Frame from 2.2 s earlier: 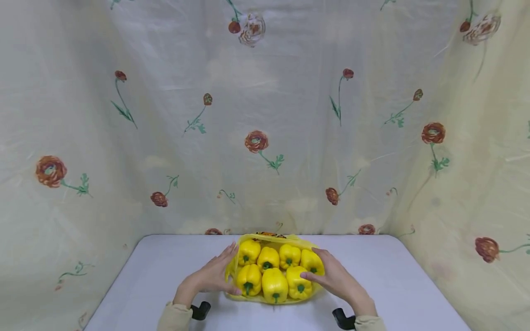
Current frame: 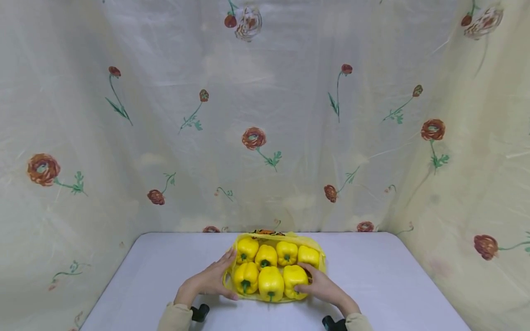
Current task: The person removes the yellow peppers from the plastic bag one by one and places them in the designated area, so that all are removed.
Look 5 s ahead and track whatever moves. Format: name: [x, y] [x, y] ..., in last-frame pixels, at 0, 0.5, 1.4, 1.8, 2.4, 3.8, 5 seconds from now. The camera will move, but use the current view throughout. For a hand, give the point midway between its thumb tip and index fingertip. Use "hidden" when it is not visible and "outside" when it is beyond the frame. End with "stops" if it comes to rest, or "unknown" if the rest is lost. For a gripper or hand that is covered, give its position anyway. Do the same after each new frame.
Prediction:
yellow bell pepper: [296, 281] [295, 281] [299, 277] [300, 276] [302, 272] [342, 252] [352, 264]
right hand: [298, 268] [298, 267] [301, 263] [302, 262] [304, 258] [345, 239] [354, 251]

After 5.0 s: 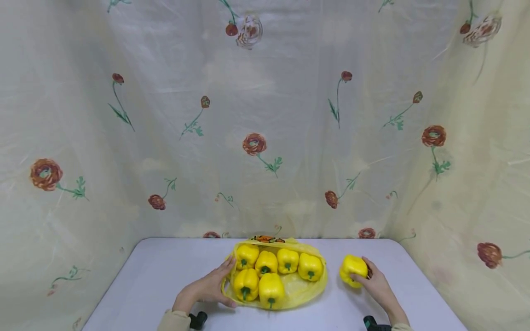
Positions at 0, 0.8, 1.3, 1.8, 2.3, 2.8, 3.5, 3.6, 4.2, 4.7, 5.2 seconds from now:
right hand: [355, 258] [354, 261] [353, 261] [353, 260] [355, 259] [359, 254] [355, 242] [352, 240] [331, 241] [310, 249] [298, 255]

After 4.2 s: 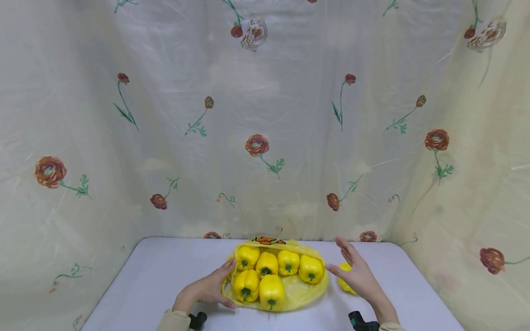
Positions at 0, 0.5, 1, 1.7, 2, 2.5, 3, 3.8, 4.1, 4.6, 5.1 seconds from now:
right hand: [332, 244] [311, 251] [299, 257] [291, 265] [287, 267] [283, 270] unknown

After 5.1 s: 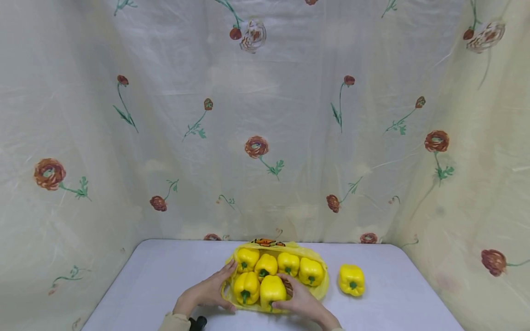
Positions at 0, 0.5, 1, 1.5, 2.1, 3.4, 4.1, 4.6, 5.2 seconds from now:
yellow bell pepper: [273, 293] [275, 291] [279, 286] [290, 278] [305, 268] [349, 258] [370, 261] [380, 267] [384, 273]
right hand: [279, 280] [282, 276] [285, 271] [294, 264] [309, 256] [352, 247] [371, 252] [382, 255] [385, 259]

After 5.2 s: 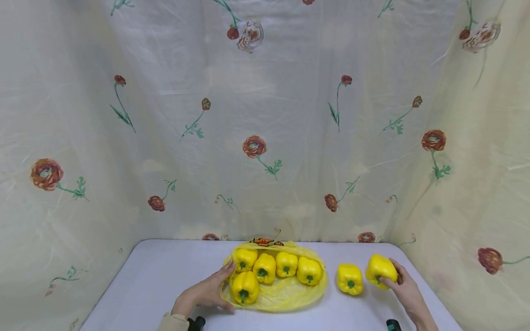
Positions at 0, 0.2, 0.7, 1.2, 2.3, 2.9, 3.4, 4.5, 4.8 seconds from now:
yellow bell pepper: [382, 272] [382, 274] [380, 279] [378, 282] [376, 287] stops
right hand: [383, 258] [383, 261] [381, 266] [379, 269] [378, 274] [381, 268] [385, 259] [356, 245] [346, 245]

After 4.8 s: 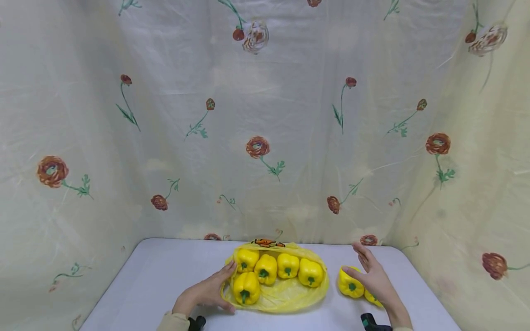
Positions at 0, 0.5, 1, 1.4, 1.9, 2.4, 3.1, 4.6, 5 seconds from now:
right hand: [348, 247] [322, 252] [304, 257] [293, 263] [284, 269] [274, 269] [259, 270] [252, 276] [252, 280]

